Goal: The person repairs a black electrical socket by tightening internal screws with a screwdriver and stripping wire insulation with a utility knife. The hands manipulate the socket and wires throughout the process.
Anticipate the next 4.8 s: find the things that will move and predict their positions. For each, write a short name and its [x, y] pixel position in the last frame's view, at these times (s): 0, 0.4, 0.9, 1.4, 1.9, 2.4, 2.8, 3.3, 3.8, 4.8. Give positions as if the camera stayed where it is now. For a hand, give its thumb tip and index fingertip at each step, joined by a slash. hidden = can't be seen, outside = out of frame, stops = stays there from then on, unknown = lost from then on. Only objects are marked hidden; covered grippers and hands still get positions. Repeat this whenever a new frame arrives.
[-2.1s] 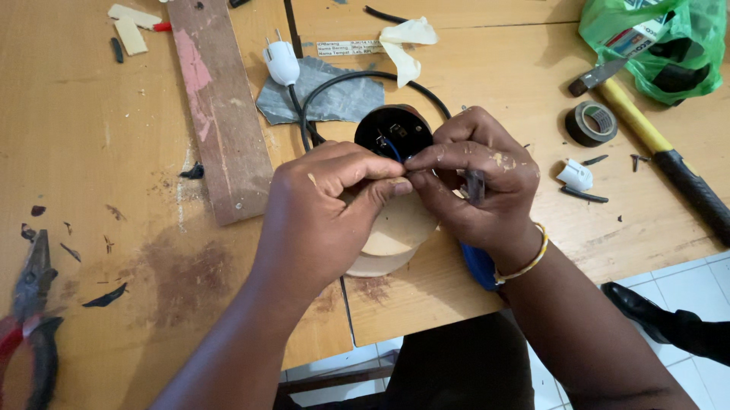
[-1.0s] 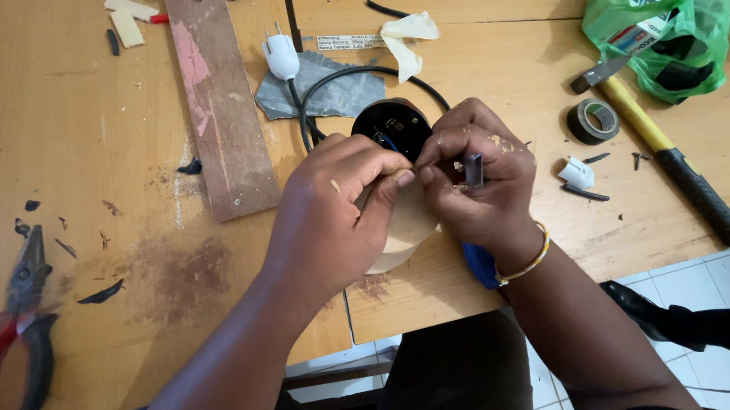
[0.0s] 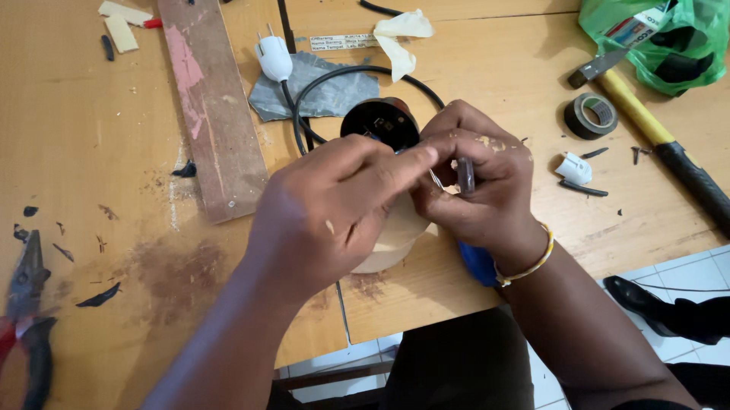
utility knife with clear handle: [465, 175] [455, 173] [462, 165] [466, 162] [472, 149] [469, 155] [465, 158] [464, 172] [473, 168] [436, 180]
round black electrical socket: [380, 125] [365, 130] [366, 126] [366, 123] [373, 120] [377, 126] [379, 122] [381, 125] [381, 126] [386, 137]
thin insulated wires: [387, 166] [387, 178] [387, 192] [387, 193] [395, 184] [395, 183] [396, 176] [396, 179] [396, 181] [386, 163]
left hand: [387, 172]/[429, 156] [373, 181]/[414, 180] [367, 173]/[401, 184] [347, 187]/[393, 186] [380, 174]/[392, 180] [392, 164]/[398, 174] [389, 161]/[399, 158] [379, 173]/[386, 179] [389, 170]/[392, 176] [379, 179]/[380, 136]
right hand: [417, 171]/[414, 162] [406, 182]/[410, 181] [407, 185]/[409, 181] [402, 183]/[404, 176] [408, 171]/[411, 170] [406, 163]/[410, 163] [406, 163]/[409, 163] [413, 168]/[409, 167] [410, 162]/[421, 154] [413, 199]/[431, 166]

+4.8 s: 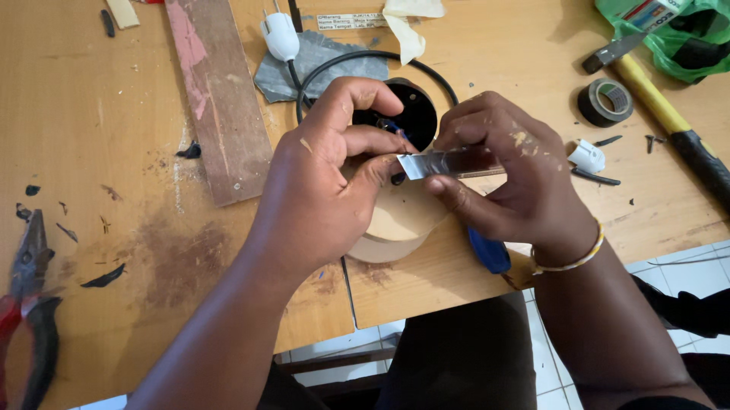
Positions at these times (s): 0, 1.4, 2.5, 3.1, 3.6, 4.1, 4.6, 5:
utility knife with clear handle: [454, 162] [498, 162] [500, 154] [653, 85] [509, 150] [500, 143] stops
round black electrical socket: [404, 115] [405, 113] [419, 108] [421, 115] [419, 113] [416, 107] [423, 106] [426, 108]
thin insulated wires: [403, 143] [417, 150] [426, 151] [419, 144] [422, 147] [421, 163] [417, 171] [416, 171]
left hand: [394, 160]/[397, 114] [421, 170]/[394, 69] [422, 166]/[436, 131] [416, 163]/[414, 123] [419, 167]/[414, 123] [412, 156]/[436, 140] [379, 153]/[425, 141] [392, 146]/[410, 154]
right hand: [430, 180]/[449, 147] [424, 160]/[430, 146] [436, 141]/[445, 149] [542, 66]/[560, 71] [440, 151]/[437, 148] [435, 147]/[438, 152] [431, 149]/[437, 157] [437, 156]/[437, 158]

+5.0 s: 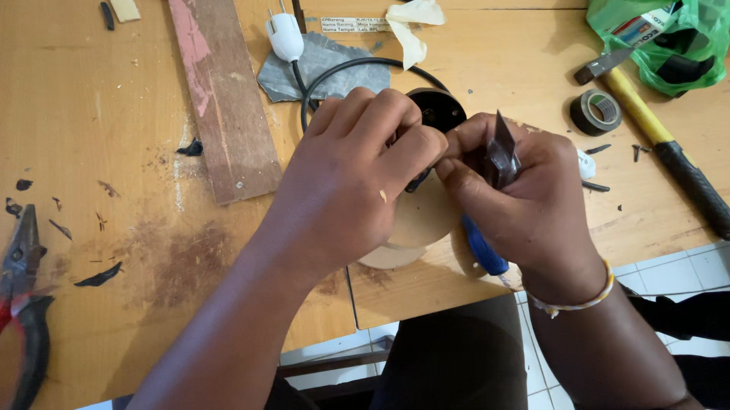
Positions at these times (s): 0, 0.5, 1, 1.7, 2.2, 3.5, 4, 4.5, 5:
utility knife with clear handle: [502, 154] [490, 172] [503, 165] [490, 171] [491, 178] [522, 119] [509, 133] [490, 113] [490, 113]
thin insulated wires: [422, 175] [426, 175] [425, 174] [425, 174] [426, 173] [435, 158] [435, 158] [431, 146] [440, 159]
left hand: [400, 150]/[419, 158] [384, 158]/[420, 158] [416, 156]/[448, 153] [387, 141]/[420, 156] [412, 158]/[408, 170] [423, 172]/[427, 165] [419, 166]/[421, 166] [423, 164]/[425, 165] [442, 192]/[443, 171]
right hand: [442, 161]/[442, 163] [451, 172]/[451, 180] [451, 159]/[462, 172] [446, 168]/[446, 175] [444, 171]/[444, 171] [518, 129]/[517, 120] [506, 143]/[507, 110] [421, 180]/[438, 143] [459, 173]/[460, 167]

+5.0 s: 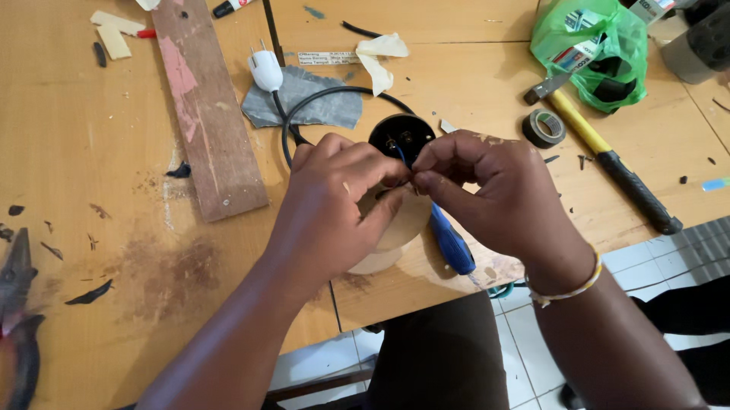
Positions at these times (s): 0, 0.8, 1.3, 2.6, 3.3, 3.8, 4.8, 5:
left hand: [408, 195]/[408, 177] [416, 200]/[414, 193] [407, 187]/[412, 192] [404, 181]/[403, 189] [404, 185]/[412, 189] [399, 191]/[413, 187] [396, 187]/[405, 193] [397, 188]/[400, 198]

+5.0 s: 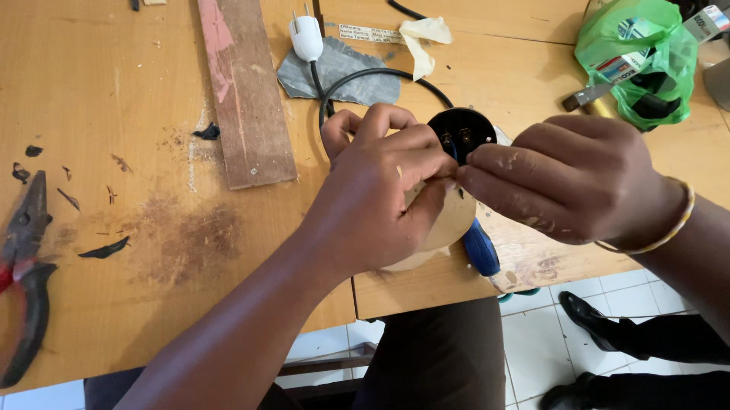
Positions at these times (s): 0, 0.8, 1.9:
right hand: [472, 173]/[464, 170] [492, 170]/[488, 143] [492, 160]/[484, 151]

